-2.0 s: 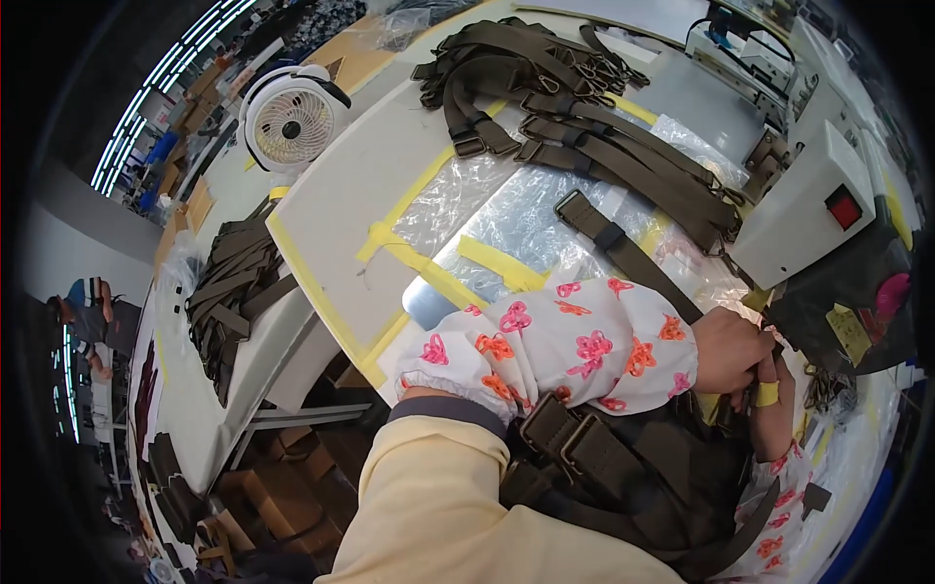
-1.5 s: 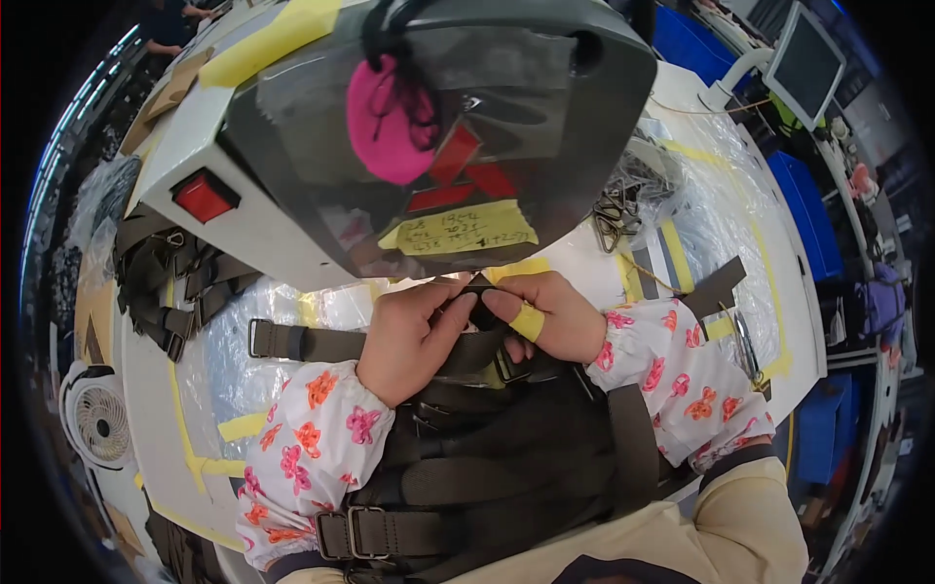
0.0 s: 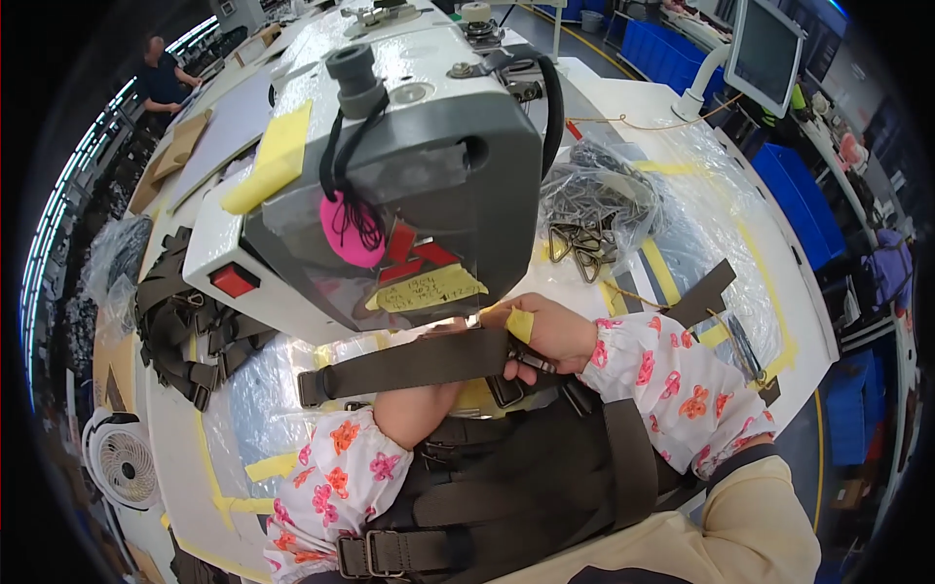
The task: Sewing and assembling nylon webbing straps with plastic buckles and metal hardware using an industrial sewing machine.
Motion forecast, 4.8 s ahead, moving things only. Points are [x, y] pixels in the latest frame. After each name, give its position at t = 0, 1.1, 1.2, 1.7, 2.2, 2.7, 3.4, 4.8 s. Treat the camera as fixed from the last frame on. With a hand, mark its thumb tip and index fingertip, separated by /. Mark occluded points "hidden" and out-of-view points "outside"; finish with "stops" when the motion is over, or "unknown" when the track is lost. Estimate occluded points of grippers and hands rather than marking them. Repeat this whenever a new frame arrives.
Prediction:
olive webbing strap with buckle: [413, 364] [406, 349] [408, 347] [415, 340] [376, 343] [353, 356] [353, 345] [297, 343]
left hand: [467, 367]/[476, 340] [456, 369]/[466, 345] [454, 373]/[464, 349] [471, 414]/[490, 393] [440, 354]/[454, 332] [438, 356]/[457, 333] [435, 347]/[447, 329] [422, 338]/[444, 312]
right hand: [484, 309]/[473, 333] [501, 334]/[481, 306] [500, 333]/[480, 306] [501, 345]/[482, 325] [501, 347]/[484, 326] [504, 345]/[487, 325] [505, 339]/[488, 321] [502, 315]/[486, 301]

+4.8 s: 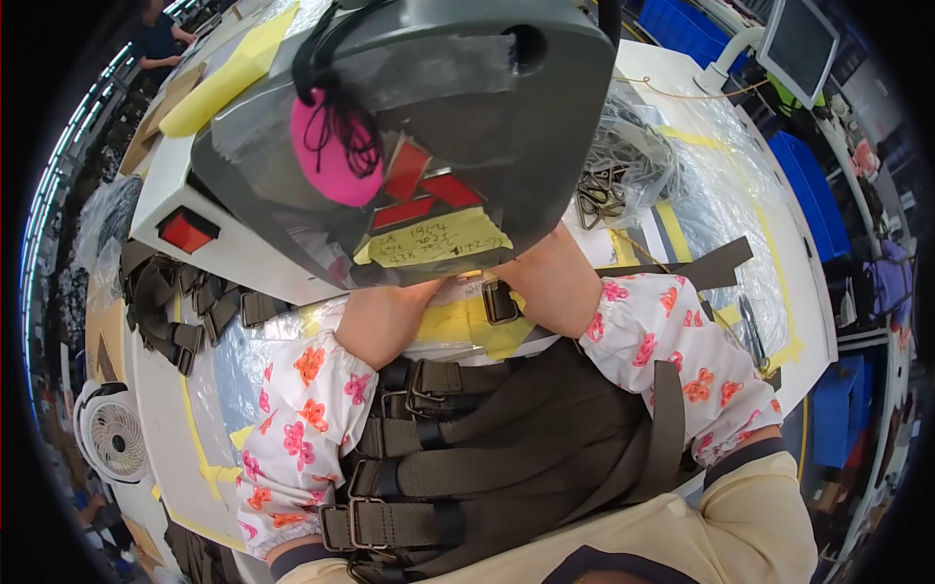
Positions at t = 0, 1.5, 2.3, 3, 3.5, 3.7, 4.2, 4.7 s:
olive webbing strap with buckle: [280, 304] [311, 292] [356, 306] [288, 303] [246, 302] stops
metal snap hook: hidden hidden [481, 278] hidden hidden hidden [365, 280] [365, 280]
olive webbing strap with buckle: [541, 340] [541, 340] [541, 340] [573, 315] [459, 319] [405, 332] [349, 332] [338, 330]
metal snap hook: hidden hidden hidden hidden hidden hidden [604, 223] [566, 234]
left hand: [419, 296]/[444, 269] [428, 287]/[456, 259] [260, 333]/[269, 304] [269, 307]/[272, 266] [338, 335]/[344, 321] [239, 349]/[244, 322] [489, 330]/[484, 317] [469, 316]/[469, 303]
right hand: [507, 274]/[491, 259] [523, 270]/[491, 259] [501, 304]/[488, 280] [587, 331]/[581, 293] [542, 328]/[529, 292] [508, 332]/[505, 312] [611, 216]/[606, 196] [577, 247]/[565, 226]

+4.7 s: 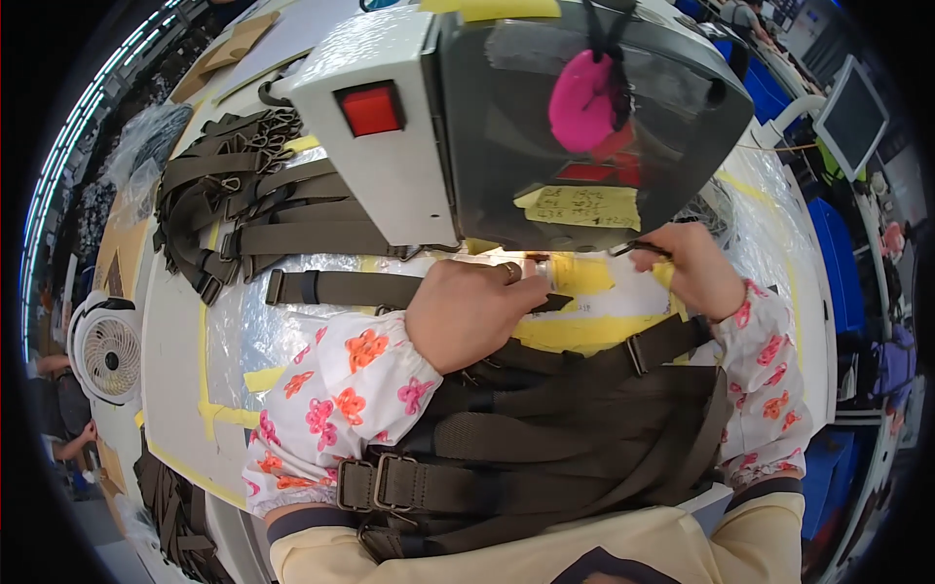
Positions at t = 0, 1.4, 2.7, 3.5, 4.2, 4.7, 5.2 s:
olive webbing strap with buckle: [394, 291] [392, 300] [396, 296] [349, 297] [438, 298] [395, 302] [407, 299]
metal snap hook: [637, 248] hidden [556, 335] [552, 322] [572, 304] hidden hidden
clear plastic bag of dark parts: hidden [829, 205] [155, 522] hidden hidden hidden hidden
left hand: [533, 304]/[536, 292] [564, 346]/[607, 319] [164, 476]/[151, 486] [472, 324]/[487, 295] [429, 275]/[436, 239] [528, 314]/[535, 281] [536, 296]/[537, 285]
right hand: [639, 263]/[632, 242] [851, 229]/[852, 220] [643, 398]/[630, 381] [570, 351]/[585, 323] [566, 315]/[566, 297] [539, 299]/[528, 320] [555, 299]/[553, 327]

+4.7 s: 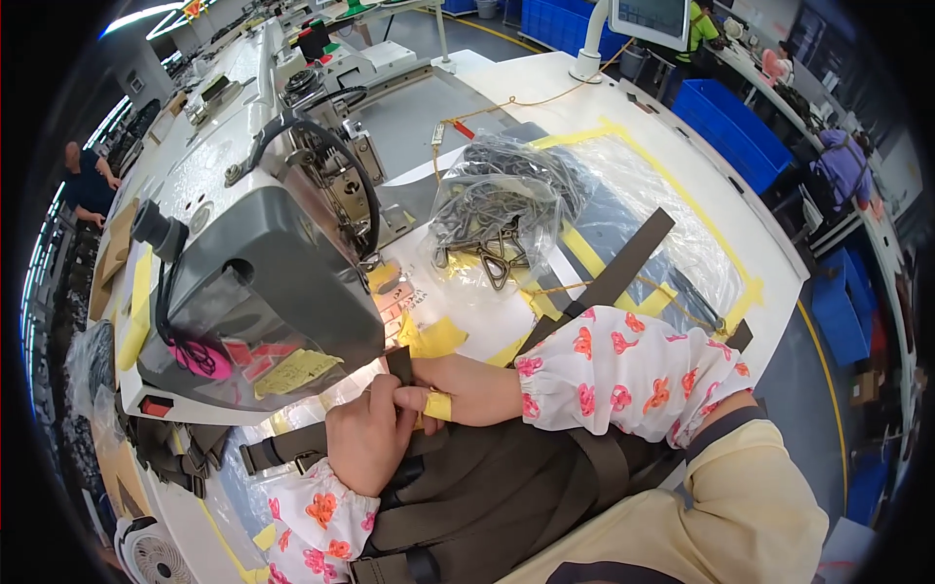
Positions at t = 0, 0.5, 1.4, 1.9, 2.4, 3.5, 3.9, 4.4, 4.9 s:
olive webbing strap with buckle: [314, 439] [323, 431] [327, 431] [353, 400] [354, 399] [342, 405] [319, 423] [307, 425] [305, 424]
left hand: [408, 400]/[396, 372] [401, 385]/[401, 373] [407, 389]/[403, 388] [457, 456]/[467, 430] [378, 394]/[378, 366] [398, 406]/[406, 380] [403, 419]/[407, 395] [383, 394]/[392, 371] [382, 401]/[395, 374]
right hand: [395, 392]/[412, 404] [415, 380]/[433, 399] [419, 384]/[429, 381] [401, 336]/[395, 357] [417, 364]/[406, 354] [434, 371]/[411, 358] [436, 381]/[417, 366] [437, 375]/[426, 365] [436, 381]/[431, 371]

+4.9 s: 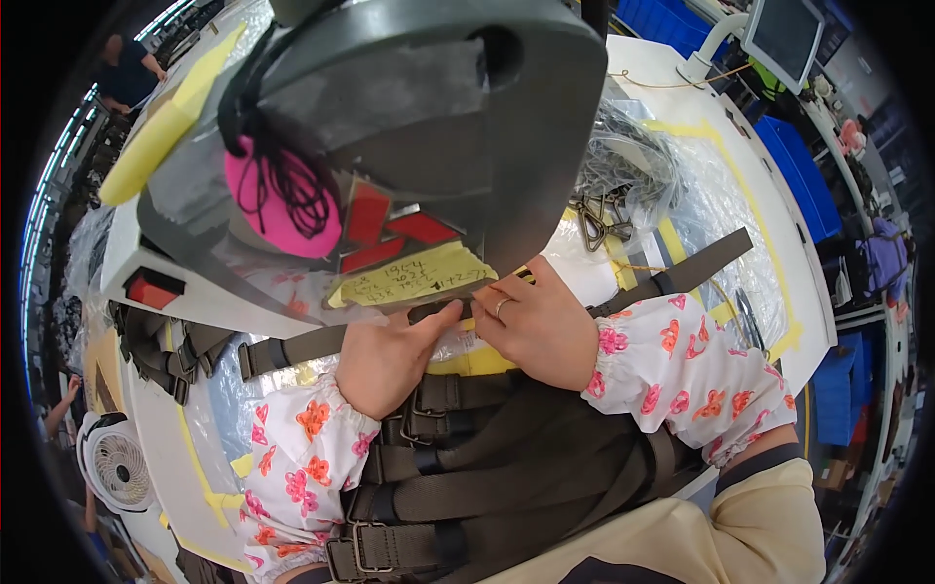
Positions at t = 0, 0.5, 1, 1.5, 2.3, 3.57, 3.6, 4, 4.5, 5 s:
olive webbing strap with buckle: [324, 342] [324, 335] [309, 332] [259, 334] [316, 336] [337, 319] [331, 318] [355, 330] [245, 308] [215, 337]
metal snap hook: hidden hidden hidden hidden hidden hidden hidden [476, 287] [372, 306] [372, 306]
left hand: [427, 336]/[452, 309] [429, 320]/[446, 299] [417, 309]/[429, 289] [413, 301]/[429, 276] [426, 333]/[436, 317] [303, 332]/[305, 308] [294, 339]/[293, 315] [272, 354]/[278, 324] [181, 318]/[189, 280] [384, 463]/[382, 446]
right hand: [496, 328]/[493, 316] [499, 312]/[499, 305] [494, 294]/[498, 292] [505, 289]/[487, 277] [512, 318]/[484, 302] [515, 286]/[481, 279] [516, 287]/[482, 280] [500, 294]/[486, 280] [418, 365]/[411, 349] [524, 411]/[530, 381]

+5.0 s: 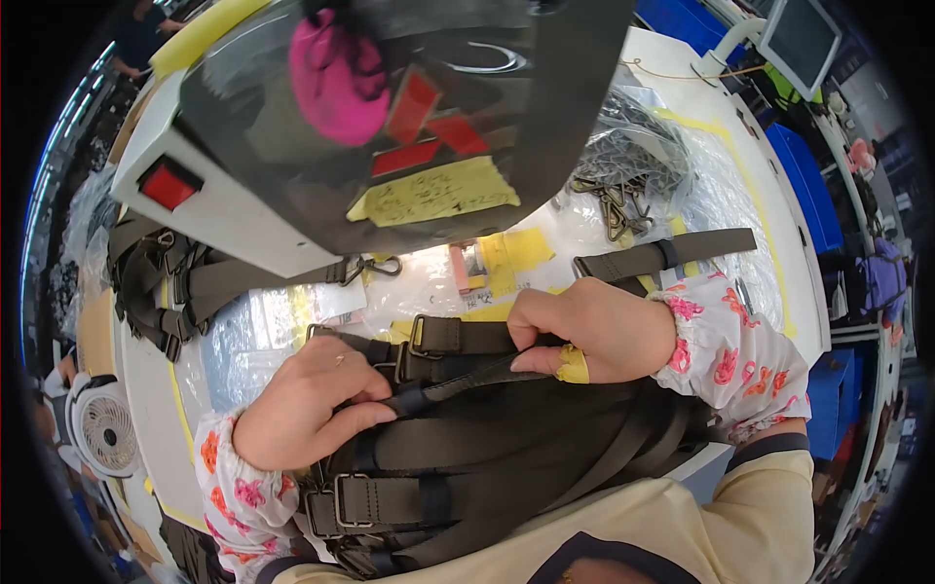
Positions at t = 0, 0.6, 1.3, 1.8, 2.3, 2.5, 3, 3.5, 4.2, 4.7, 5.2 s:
olive webbing strap with buckle: [467, 380] [402, 292] [348, 318] [354, 313] [346, 314] [345, 318] [350, 313] [343, 318] [345, 315] [346, 312] [402, 280]
metal snap hook: hidden hidden hidden [596, 187] [531, 259] [513, 292] [506, 283] [514, 324] hidden hidden [539, 304]
left hand: [379, 420]/[379, 401] [288, 281]/[288, 252] [476, 318]/[473, 286] [490, 305]/[479, 292] [471, 282]/[462, 267] [470, 282]/[465, 277] [471, 298]/[458, 281] [462, 285]/[457, 264] [469, 293]/[462, 273] [467, 289]/[457, 289] [465, 308]/[469, 280]
right hand: [526, 373]/[534, 342] [527, 299]/[494, 282] [536, 299]/[515, 279] [606, 198]/[605, 176] [517, 277]/[532, 251] [503, 296]/[509, 280] [479, 300]/[494, 278] [483, 272]/[489, 305] [487, 262]/[485, 294] [482, 275]/[486, 284] [489, 232]/[464, 259]

